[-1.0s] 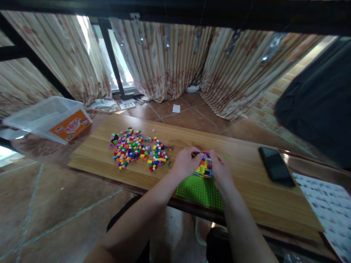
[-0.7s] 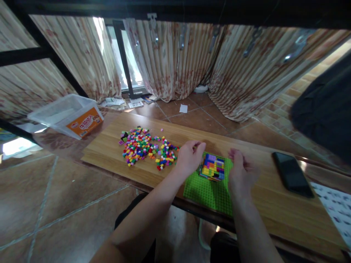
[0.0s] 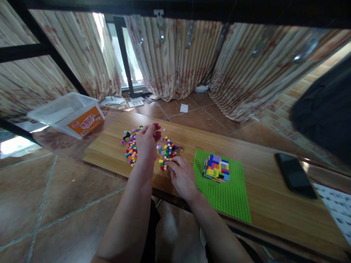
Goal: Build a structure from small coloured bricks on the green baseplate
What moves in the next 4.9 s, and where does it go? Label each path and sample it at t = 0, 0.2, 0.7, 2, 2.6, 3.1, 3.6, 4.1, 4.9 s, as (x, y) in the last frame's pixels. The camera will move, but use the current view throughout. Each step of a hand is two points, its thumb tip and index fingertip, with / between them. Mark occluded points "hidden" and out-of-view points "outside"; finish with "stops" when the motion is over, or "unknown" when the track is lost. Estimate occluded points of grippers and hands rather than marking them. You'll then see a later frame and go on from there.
small dark blue brick: hidden hidden (171, 155) (230, 157) (225, 158) stops
left hand: (156, 124)/(157, 126) (147, 123)/(149, 125) (145, 123)/(147, 126) (211, 152)/(213, 155) (214, 154)/(216, 156) (214, 155)/(216, 158) (214, 155)/(216, 159) (212, 151)/(212, 157) (167, 124)/(169, 127)
right hand: (170, 167)/(163, 164) (167, 166)/(162, 164) (172, 156)/(169, 154) (232, 159)/(225, 155) (225, 159)/(221, 152) (225, 159)/(221, 154) (225, 159)/(221, 156) (241, 154)/(234, 152) (189, 166)/(183, 165)

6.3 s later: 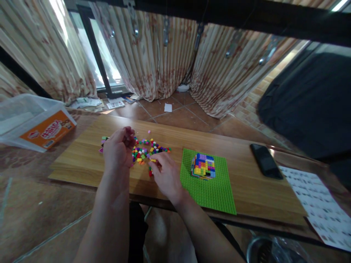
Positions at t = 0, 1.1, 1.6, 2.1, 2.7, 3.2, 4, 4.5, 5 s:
left hand: (126, 129)/(128, 130) (196, 152)/(199, 154) (196, 152)/(199, 156) (196, 152)/(198, 155) (198, 153)/(200, 156) (199, 154)/(201, 159) (202, 157)/(203, 161) (201, 156)/(202, 160) (199, 153)/(200, 156)
right hand: (151, 161)/(148, 160) (213, 161)/(212, 157) (214, 161)/(212, 156) (216, 157)/(212, 156) (215, 158)/(211, 157) (215, 159)/(211, 159) (214, 158)/(209, 161) (211, 158)/(207, 159) (213, 154)/(209, 158)

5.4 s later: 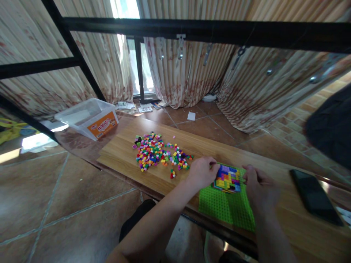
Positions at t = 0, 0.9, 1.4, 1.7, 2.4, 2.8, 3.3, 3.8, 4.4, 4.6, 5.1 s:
small blue brick: hidden hidden hidden hidden outside outside (270, 208) (247, 176) (235, 172) stops
left hand: (219, 165)/(219, 167) (107, 201)/(112, 199) (125, 201)/(131, 190) (147, 254)/(152, 241) outside outside (173, 163)/(171, 168) (172, 163)/(170, 159) stops
right hand: (249, 167)/(242, 171) (154, 166)/(147, 161) (154, 172)/(150, 166) (146, 243)/(141, 228) outside outside (276, 213)/(267, 202) (248, 179)/(244, 175) (237, 171)/(232, 171) stops

